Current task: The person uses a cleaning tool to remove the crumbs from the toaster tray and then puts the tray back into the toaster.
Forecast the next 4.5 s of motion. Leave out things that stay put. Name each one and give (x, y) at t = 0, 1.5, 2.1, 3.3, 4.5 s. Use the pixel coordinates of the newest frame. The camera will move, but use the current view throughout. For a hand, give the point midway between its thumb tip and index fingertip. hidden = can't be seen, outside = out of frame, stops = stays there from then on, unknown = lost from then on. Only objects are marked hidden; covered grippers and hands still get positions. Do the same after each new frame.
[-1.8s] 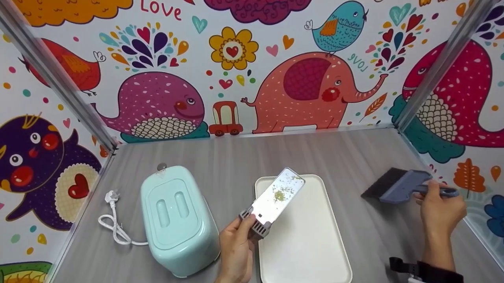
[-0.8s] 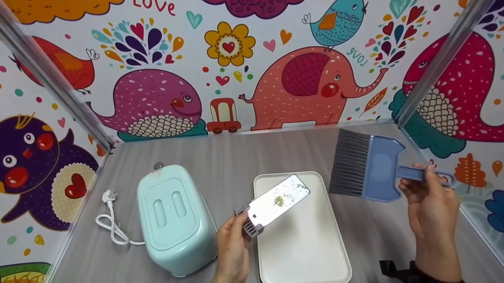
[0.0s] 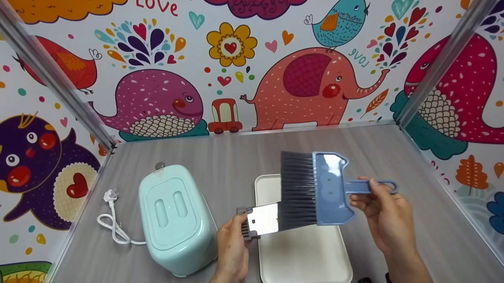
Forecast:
metal crumb tray: (272, 218) (253, 219) (262, 218) (273, 216) (273, 216)
blue hand brush: (330, 189) (302, 207) (312, 204) (326, 202) (337, 200)
right hand: (364, 182) (330, 195) (340, 191) (356, 186) (369, 182)

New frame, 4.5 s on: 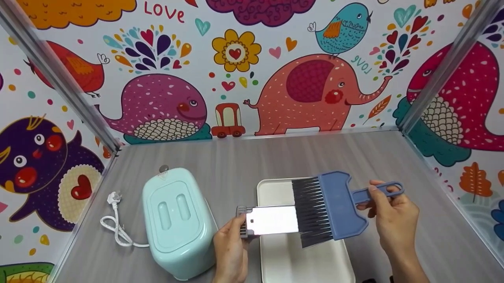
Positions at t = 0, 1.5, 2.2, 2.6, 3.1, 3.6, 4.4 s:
metal crumb tray: (276, 220) (276, 219) (276, 220) (259, 221) (260, 221) (268, 220) (275, 220)
blue hand brush: (339, 205) (356, 203) (335, 206) (312, 214) (310, 217) (319, 216) (338, 213)
right hand: (372, 187) (390, 183) (369, 190) (343, 200) (340, 201) (351, 197) (369, 191)

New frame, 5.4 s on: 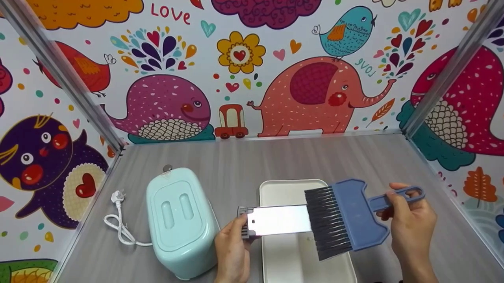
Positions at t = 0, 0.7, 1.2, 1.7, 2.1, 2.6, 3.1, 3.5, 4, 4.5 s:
metal crumb tray: (277, 220) (277, 220) (277, 219) (277, 220) (271, 220) (254, 222) (261, 221) (270, 220) (277, 221) (278, 221)
blue hand brush: (356, 214) (359, 214) (362, 214) (361, 211) (330, 210) (306, 219) (313, 218) (322, 217) (332, 216) (342, 216)
right hand: (391, 189) (395, 189) (400, 189) (400, 189) (365, 195) (337, 205) (343, 203) (354, 199) (364, 195) (373, 193)

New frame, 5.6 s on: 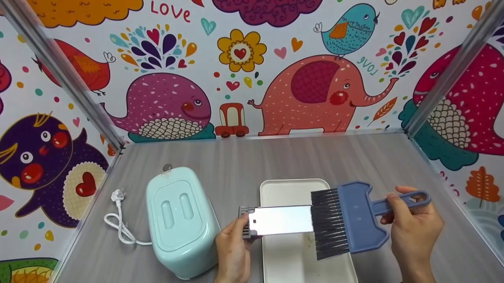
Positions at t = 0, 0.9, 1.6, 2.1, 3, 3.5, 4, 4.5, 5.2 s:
metal crumb tray: (278, 220) (277, 219) (278, 219) (265, 222) (258, 224) (266, 223) (273, 222) (277, 221) (279, 221)
blue hand brush: (359, 218) (364, 221) (351, 212) (321, 219) (310, 225) (320, 223) (328, 222) (333, 221) (348, 220)
right hand: (394, 192) (401, 193) (391, 193) (356, 201) (341, 205) (351, 200) (358, 200) (365, 198) (380, 195)

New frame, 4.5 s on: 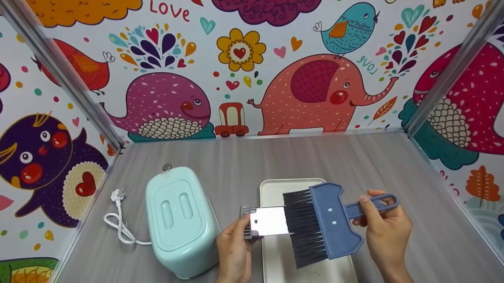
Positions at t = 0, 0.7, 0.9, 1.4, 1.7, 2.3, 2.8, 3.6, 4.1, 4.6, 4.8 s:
metal crumb tray: (276, 221) (279, 221) (279, 221) (278, 221) (278, 220) (276, 218) (277, 219) (262, 222) (255, 224) (265, 222) (270, 223)
blue hand brush: (333, 221) (348, 219) (353, 219) (359, 218) (359, 220) (361, 222) (361, 217) (320, 219) (308, 224) (318, 222) (323, 221)
right hand: (365, 198) (380, 194) (386, 194) (392, 192) (393, 192) (396, 192) (399, 193) (356, 205) (340, 209) (350, 206) (355, 204)

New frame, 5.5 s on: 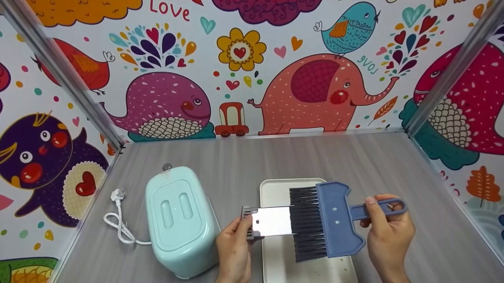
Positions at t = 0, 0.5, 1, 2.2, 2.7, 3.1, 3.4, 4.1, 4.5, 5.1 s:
metal crumb tray: (279, 221) (279, 220) (278, 220) (276, 217) (278, 219) (267, 223) (256, 225) (260, 224) (265, 224) (273, 223)
blue hand brush: (339, 219) (346, 217) (354, 215) (362, 221) (354, 216) (325, 220) (311, 228) (315, 228) (320, 227) (330, 225)
right hand: (372, 200) (380, 197) (389, 194) (399, 197) (394, 197) (362, 204) (345, 210) (346, 210) (351, 207) (361, 204)

